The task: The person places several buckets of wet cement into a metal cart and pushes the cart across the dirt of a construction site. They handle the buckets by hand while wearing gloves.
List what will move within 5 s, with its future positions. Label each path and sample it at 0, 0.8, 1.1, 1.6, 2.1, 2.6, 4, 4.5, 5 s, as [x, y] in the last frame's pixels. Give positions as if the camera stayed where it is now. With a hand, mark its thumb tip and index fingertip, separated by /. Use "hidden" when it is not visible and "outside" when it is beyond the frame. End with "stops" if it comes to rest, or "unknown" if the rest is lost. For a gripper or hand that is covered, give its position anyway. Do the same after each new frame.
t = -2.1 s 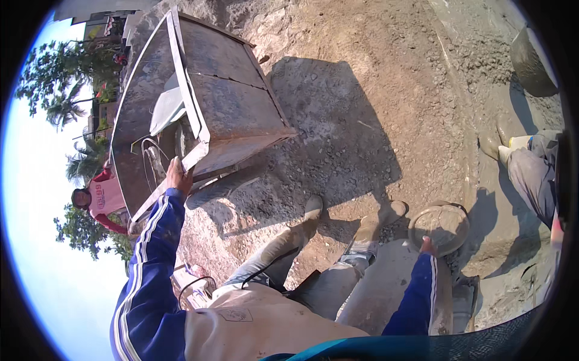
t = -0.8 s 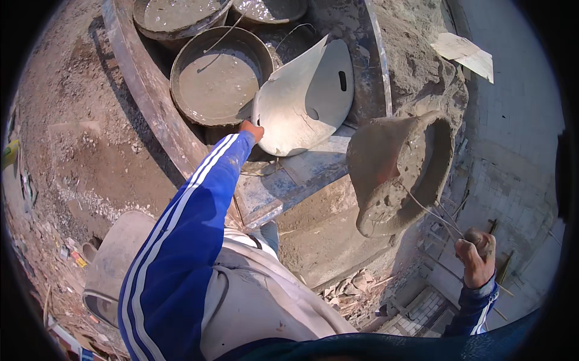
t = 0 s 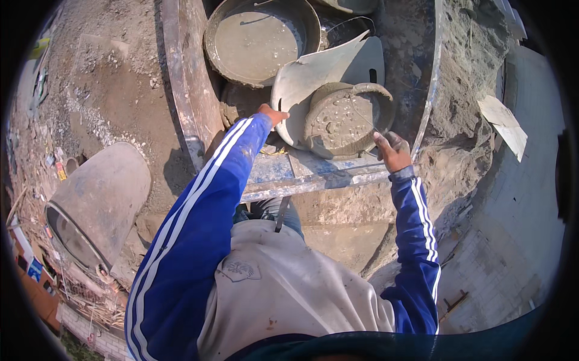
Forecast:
metal cart: [303, 77] [303, 77] [303, 77] [317, 33] outside [310, 8] [280, 19] stops
white plastic chair seat: [321, 79] [321, 68] stops
left hand: [289, 116]/[266, 110] [223, 170]/[210, 160] [212, 157]/[191, 155] [215, 158]/[185, 154] [208, 159]/[185, 151] [207, 155]/[185, 148] [211, 155]/[189, 150] [395, 139]/[389, 133] [392, 133]/[388, 128]
right hand: [383, 136]/[382, 136] [356, 192]/[370, 185] [383, 184]/[397, 174] [409, 145]/[419, 154] [406, 144]/[413, 156] [408, 141]/[416, 150] [406, 166]/[412, 164] [423, 158]/[423, 150] [461, 96]/[457, 89]

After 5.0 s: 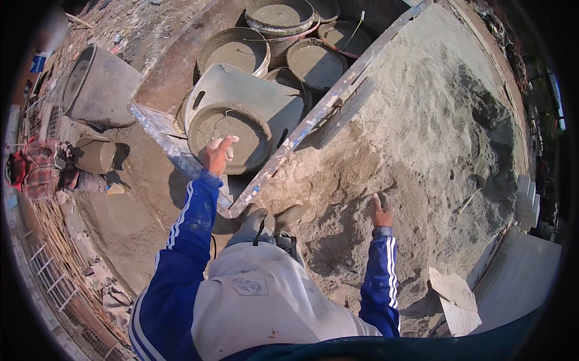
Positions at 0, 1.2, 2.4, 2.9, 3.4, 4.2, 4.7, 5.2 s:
small cement-covered bucket with wire handle: [229, 138] [234, 126] [309, 37] [295, 45] [316, 19] [364, 15] [363, 19] [360, 23]
white plastic chair seat: [244, 99] [230, 97] [338, 10] [336, 28] [329, 16] stops
left hand: [227, 136]/[234, 141] [215, 122]/[213, 138] [314, 0]/[304, 4] [300, 11]/[289, 9] outside [381, 2]/[369, 1] [380, 1]/[380, 2] [371, 14]/[358, 4]
right hand: [373, 196]/[375, 193] [260, 90]/[260, 84] [361, 44]/[353, 40] [323, 59]/[320, 51] [385, 8]/[387, 1] [400, 10]/[405, 7] [402, 9]/[406, 8] [413, 26]/[417, 26]

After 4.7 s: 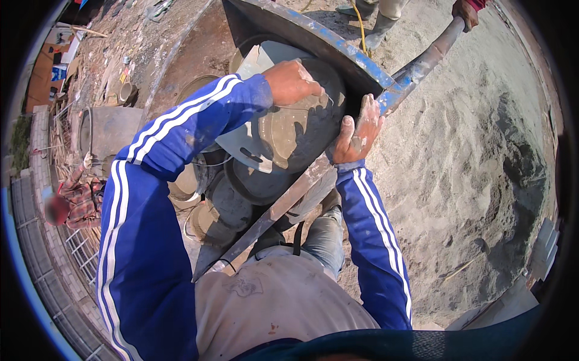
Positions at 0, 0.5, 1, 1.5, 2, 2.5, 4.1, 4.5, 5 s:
metal cart: [258, 135] [258, 135] [258, 135] [258, 135] [258, 135] [159, 227] [148, 182] [198, 98] outside
left hand: [307, 99]/[312, 96] [267, 162]/[255, 134] [180, 253]/[168, 253] [173, 243]/[165, 241] [176, 253]/[172, 244] [150, 238]/[142, 225] [134, 172]/[132, 158] [167, 102]/[168, 80] outside
right hand: [348, 118]/[368, 99] [369, 149]/[389, 135] [339, 278]/[338, 276] [231, 289]/[242, 278] [199, 275]/[221, 269] [214, 279]/[227, 281] [194, 249]/[205, 256] [225, 156]/[248, 165] [360, 16]/[377, 31]

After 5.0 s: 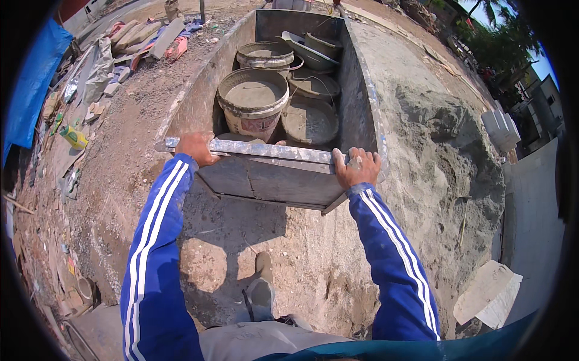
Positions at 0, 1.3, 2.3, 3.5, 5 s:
metal cart: [280, 113] [294, 13] outside outside outside
left hand: [217, 155]/[208, 138] [293, 3]/[286, 1] outside outside outside
right hand: [337, 152]/[350, 155] [331, 4]/[334, 6] outside outside outside

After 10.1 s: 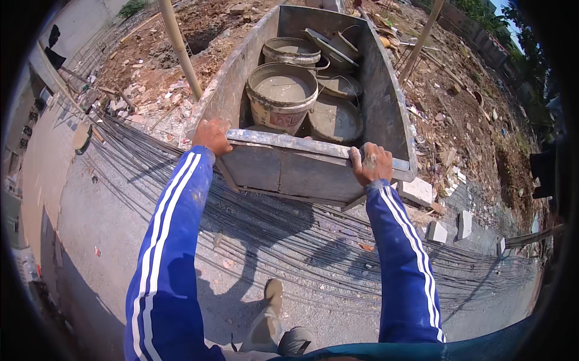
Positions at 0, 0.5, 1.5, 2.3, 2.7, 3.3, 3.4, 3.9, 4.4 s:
metal cart: [306, 108] [323, 2] outside outside outside outside outside outside outside
left hand: [227, 148]/[227, 124] [271, 12]/[272, 3] outside outside outside outside outside outside outside
right hand: [357, 146]/[369, 150] [348, 10]/[354, 14] outside outside outside outside outside outside outside

